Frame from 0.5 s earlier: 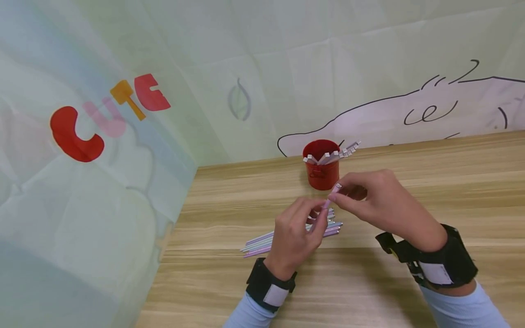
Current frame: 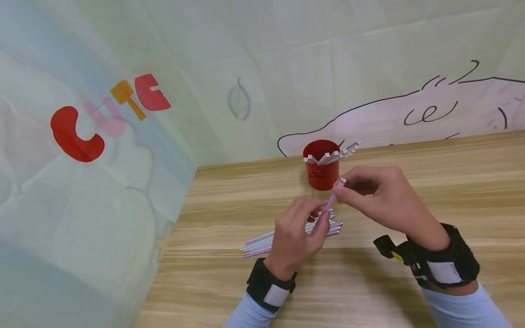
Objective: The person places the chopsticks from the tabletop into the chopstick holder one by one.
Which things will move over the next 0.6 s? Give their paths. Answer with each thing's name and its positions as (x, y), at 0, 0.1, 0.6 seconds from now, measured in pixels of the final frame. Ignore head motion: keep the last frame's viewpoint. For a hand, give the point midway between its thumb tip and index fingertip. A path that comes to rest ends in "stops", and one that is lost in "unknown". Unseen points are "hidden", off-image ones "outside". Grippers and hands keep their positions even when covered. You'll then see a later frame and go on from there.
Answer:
pink chopstick: (327, 206) (330, 201) (336, 165)
left hand: (317, 209) (317, 211) (324, 217)
right hand: (325, 191) (327, 187) (359, 155)

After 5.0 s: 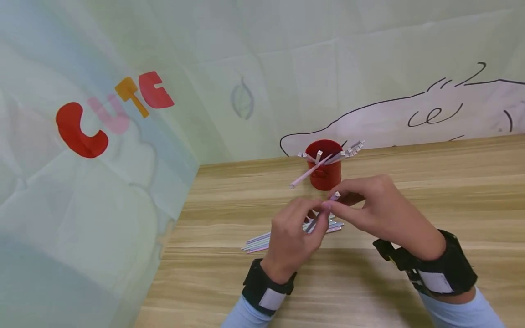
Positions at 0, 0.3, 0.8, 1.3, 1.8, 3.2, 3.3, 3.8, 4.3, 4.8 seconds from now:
pink chopstick: (312, 170) (312, 170) (314, 169) (323, 165) (323, 165) hidden hidden hidden hidden hidden
purple chopstick: (322, 212) (330, 204) (370, 167) (379, 151) (351, 153) hidden hidden hidden hidden hidden
pink chopstick: hidden hidden hidden hidden hidden (300, 249) (303, 249) (329, 234) (334, 211) (331, 208)
left hand: (316, 209) (308, 206) (298, 192) (310, 195) (313, 219) (309, 237) (312, 236) (322, 231) (322, 214) (320, 209)
right hand: (317, 203) (324, 197) (390, 156) (396, 149) (356, 149) (340, 168) (339, 169) (336, 174) (329, 186) (324, 198)

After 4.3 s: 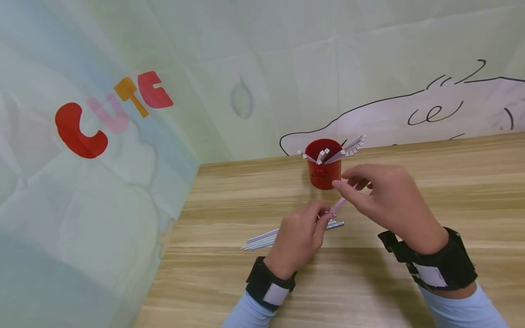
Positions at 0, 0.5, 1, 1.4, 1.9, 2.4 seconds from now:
pink chopstick: (333, 210) (330, 207) (339, 199) (348, 179) (364, 163) hidden
left hand: (321, 213) (319, 208) (319, 213) (319, 222) (312, 230) unknown
right hand: (327, 185) (322, 197) (333, 183) (348, 172) (367, 161) unknown

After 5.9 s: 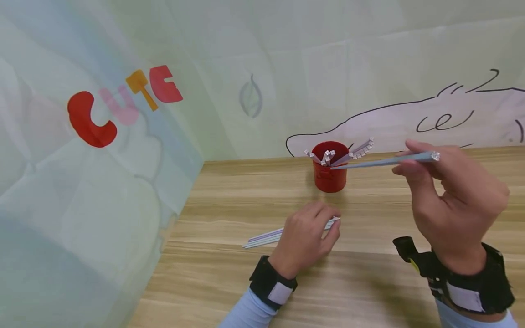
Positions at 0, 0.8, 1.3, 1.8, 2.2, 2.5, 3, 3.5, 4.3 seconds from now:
blue chopstick: (381, 163) (355, 154) hidden hidden hidden hidden hidden hidden hidden
pale green chopstick: hidden hidden hidden hidden hidden (304, 233) (317, 229) (326, 223) (330, 209)
left hand: (328, 218) (304, 228) (301, 225) unknown
right hand: (393, 156) (365, 146) (358, 155) (354, 161) (352, 164) (350, 166) (345, 170) (342, 175) (329, 198)

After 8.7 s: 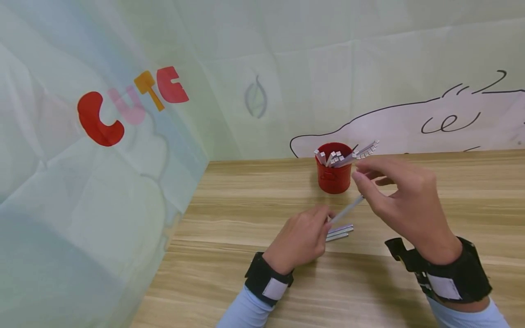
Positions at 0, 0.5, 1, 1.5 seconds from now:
pale green chopstick: (335, 220) (337, 203) (338, 202) (347, 194)
left hand: (321, 220) (321, 210) stops
right hand: (344, 173) (334, 188) (336, 195) (344, 186)

